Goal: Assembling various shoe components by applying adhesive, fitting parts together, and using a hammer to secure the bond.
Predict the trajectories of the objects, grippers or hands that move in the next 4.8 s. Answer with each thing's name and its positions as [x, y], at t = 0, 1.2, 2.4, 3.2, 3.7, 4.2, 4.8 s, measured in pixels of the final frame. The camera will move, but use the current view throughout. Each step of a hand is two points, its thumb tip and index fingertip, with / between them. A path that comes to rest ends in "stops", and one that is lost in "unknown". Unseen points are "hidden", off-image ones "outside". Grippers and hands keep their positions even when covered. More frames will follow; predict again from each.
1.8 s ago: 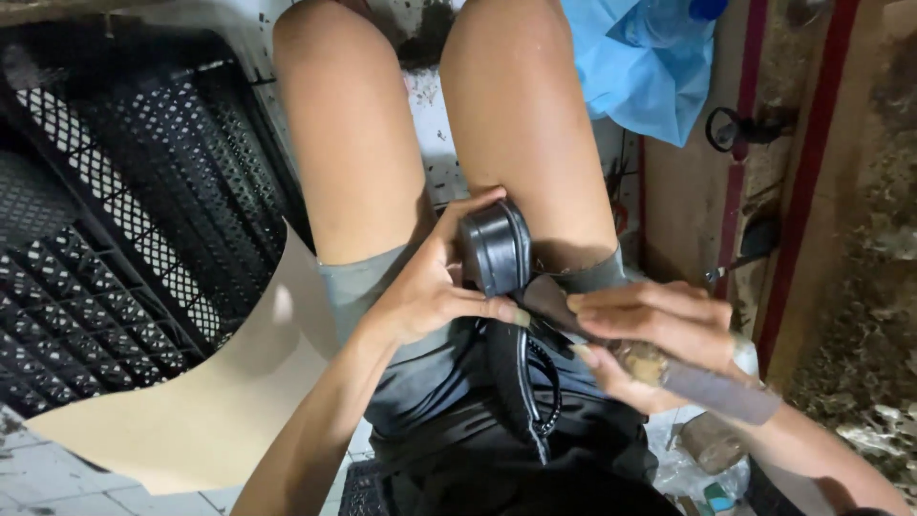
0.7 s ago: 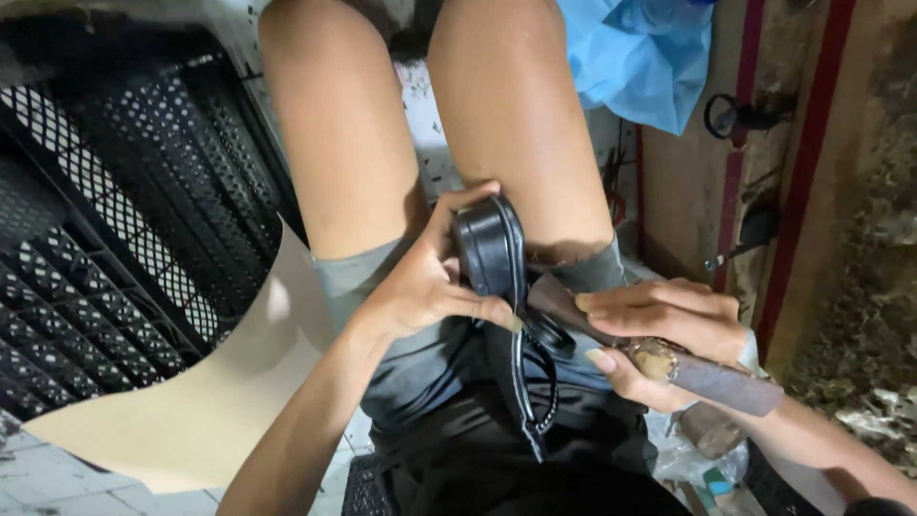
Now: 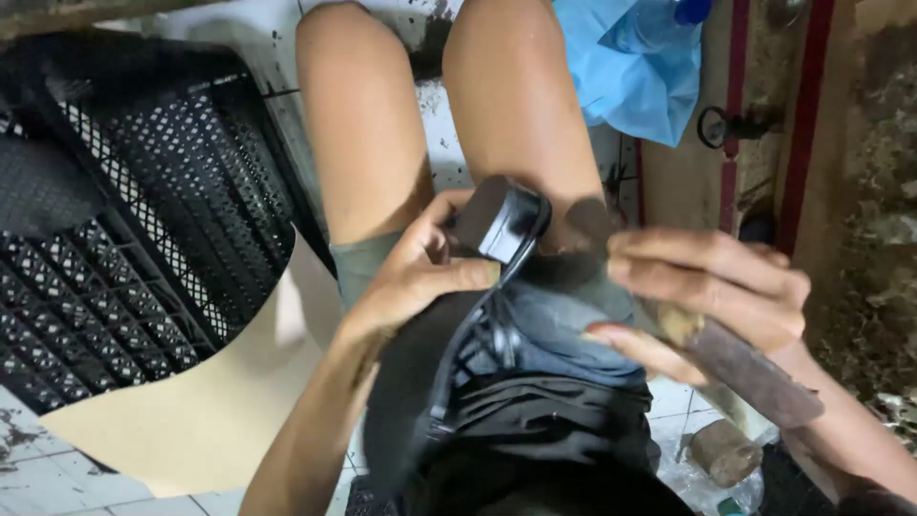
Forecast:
black strappy block-heel sandal: [451, 327] [496, 258] [510, 245] [503, 246] [464, 257] [470, 240] [516, 357]
cobbler's hammer with black grip: [682, 324] [727, 343] [656, 335] [659, 303] outside outside outside
left hand: [497, 281]/[492, 203] [512, 302]/[518, 268] [524, 290]/[532, 269] [515, 286]/[530, 282] [462, 319]/[499, 289] [486, 301]/[496, 264] [444, 375]/[479, 330]
right hand: [592, 329]/[615, 278] [642, 345]/[653, 297] [584, 313]/[586, 296] [577, 292]/[582, 267] outside outside [571, 341]/[581, 308]

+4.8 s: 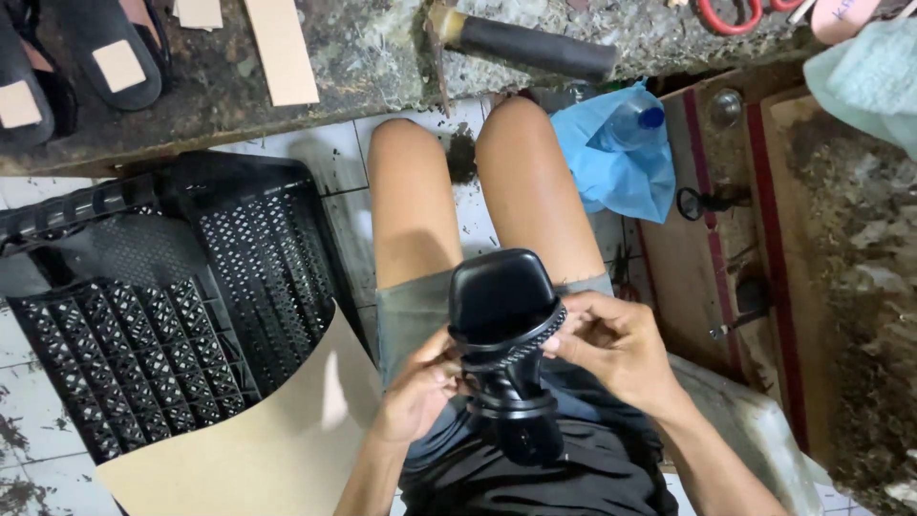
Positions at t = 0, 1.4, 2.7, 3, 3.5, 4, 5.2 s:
black strappy block-heel sandal: [506, 355] [519, 252] [483, 277] [553, 298] [555, 270] [494, 238] [515, 307]
left hand: [449, 372]/[478, 339] [515, 327]/[518, 309] [494, 342]/[511, 321] [489, 276]/[483, 252] [528, 274]/[517, 264] [516, 337]/[511, 310] [509, 325]/[503, 312]
right hand: [548, 340]/[554, 311] [547, 344]/[568, 311] [520, 403]/[552, 324] [611, 326]/[600, 280] [585, 297]/[602, 284] [559, 314]/[551, 293] [537, 322]/[549, 357]

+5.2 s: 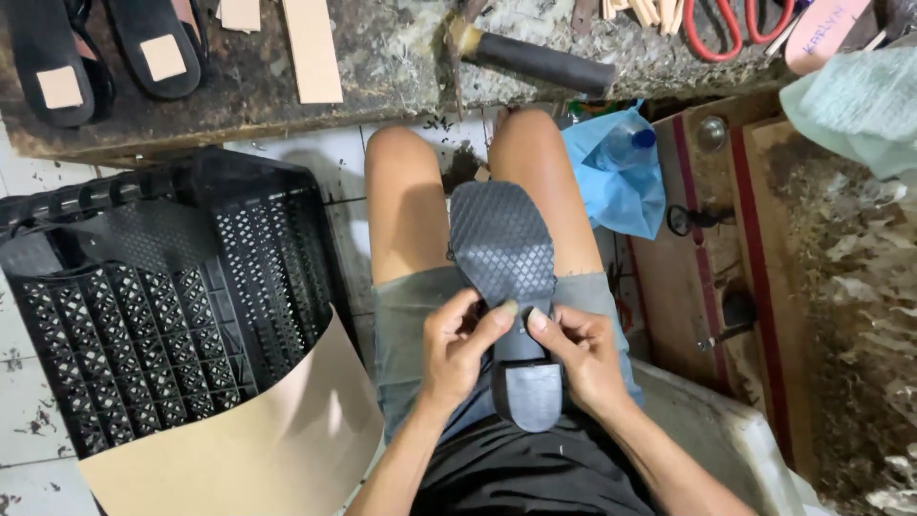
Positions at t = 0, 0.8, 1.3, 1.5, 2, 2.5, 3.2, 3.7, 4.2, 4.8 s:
black strappy block-heel sandal: [516, 298] [408, 204] outside outside outside stops
left hand: [511, 311]/[505, 300] [372, 250]/[421, 211] [428, 202]/[433, 197] [422, 204]/[433, 198] [488, 291]/[489, 261] [910, 422]/outside outside outside outside outside
right hand: [537, 310]/[548, 343] [444, 305]/[436, 253] [364, 97]/[386, 35] [395, 137]/[395, 95] [580, 223]/[551, 141] outside outside outside outside outside

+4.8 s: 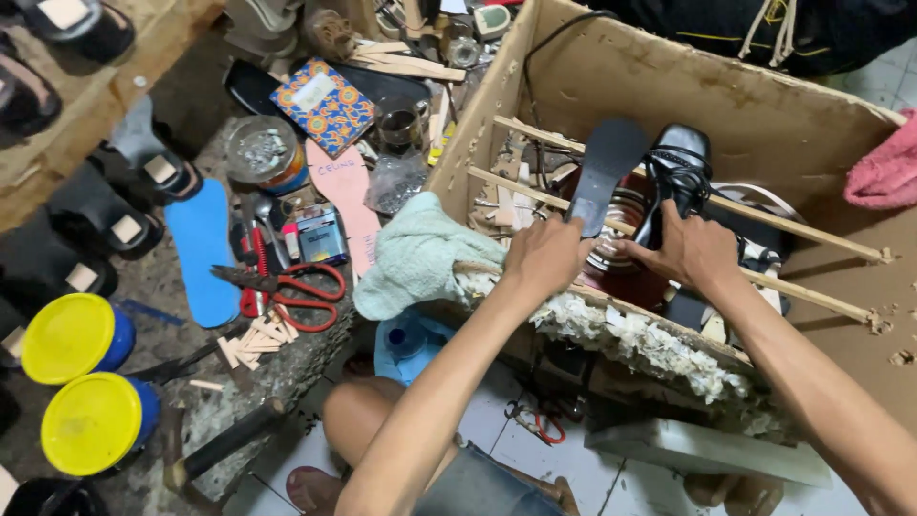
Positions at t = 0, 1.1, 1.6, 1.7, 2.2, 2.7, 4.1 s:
black strappy sandal upper with pink underside: [671, 179] hidden hidden hidden [661, 198] stops
black rubber outsole: hidden hidden hidden hidden hidden [242, 256] [550, 134]
black strappy sandal upper: hidden hidden hidden hidden hidden outside [761, 150]

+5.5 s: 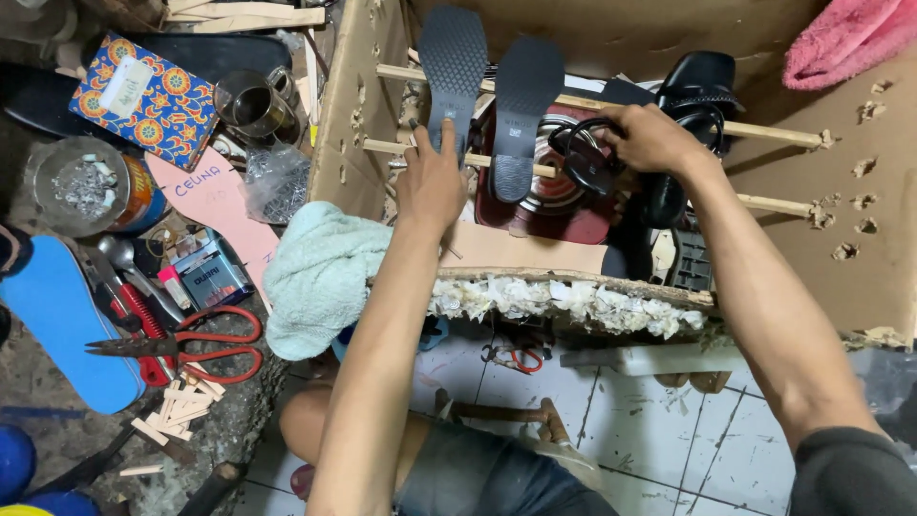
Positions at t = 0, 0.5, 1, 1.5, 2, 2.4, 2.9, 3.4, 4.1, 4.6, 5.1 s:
cobbler's hammer with black grip: [203, 499] [203, 499] [203, 499] [203, 499] [203, 499] [203, 499] [203, 499] [203, 499] [203, 499] outside outside
black strappy sandal upper with pink underside: [590, 146] [591, 148] [590, 149] [614, 106] [624, 94] [622, 92] [636, 81] [526, 354] outside outside outside
left hand: [468, 172]/[445, 127] [467, 171]/[444, 125] [468, 170]/[445, 124] [468, 172]/[446, 121] [465, 173]/[447, 123] [452, 182]/[447, 121] [466, 170]/[445, 107] [471, 484]/[444, 432] outside outside outside
right hand: [598, 135]/[588, 129] [598, 138]/[590, 130] [597, 136]/[590, 129] [643, 82]/[646, 41] [624, 93]/[641, 44] [623, 98]/[635, 49] [638, 88]/[662, 35] [503, 302]/[489, 278] outside outside outside

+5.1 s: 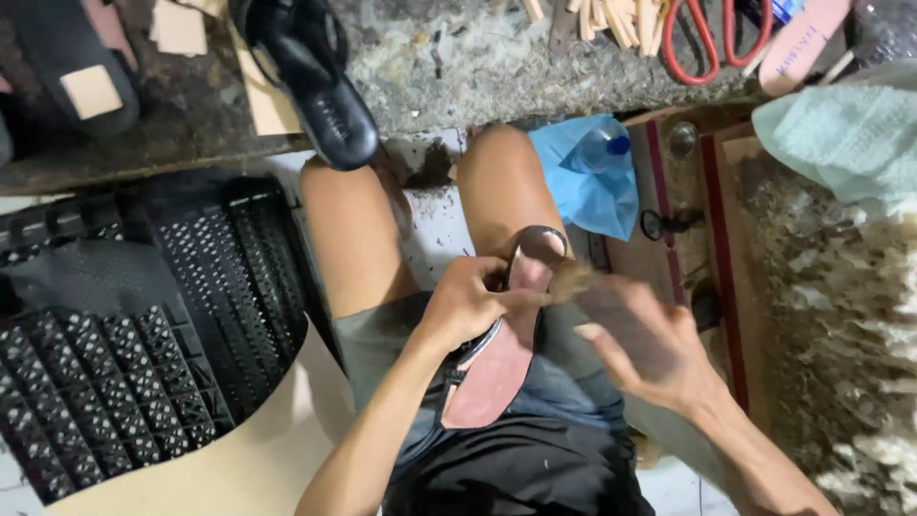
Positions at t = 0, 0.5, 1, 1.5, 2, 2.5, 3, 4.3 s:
cobbler's hammer with black grip: [590, 294] [586, 261] [661, 253] [663, 313] [628, 326] [654, 326] [598, 293] [653, 354]
black strappy sandal upper with pink underside: [504, 337] [519, 349] [529, 329] [527, 337] [528, 338] [496, 309] [478, 298] [474, 294]
left hand: [530, 289]/[520, 281] [530, 299]/[521, 291] [541, 301]/[529, 293] [538, 304]/[526, 288] [533, 304]/[522, 283] [484, 303]/[464, 276] [454, 316]/[431, 296] [451, 306]/[428, 297]
right hand: [573, 328]/[582, 288] [590, 275]/[606, 285] [644, 270]/[626, 299] [643, 319]/[623, 348] [619, 342]/[606, 383] [650, 343]/[628, 371] [619, 327]/[621, 346] [652, 370]/[614, 381]

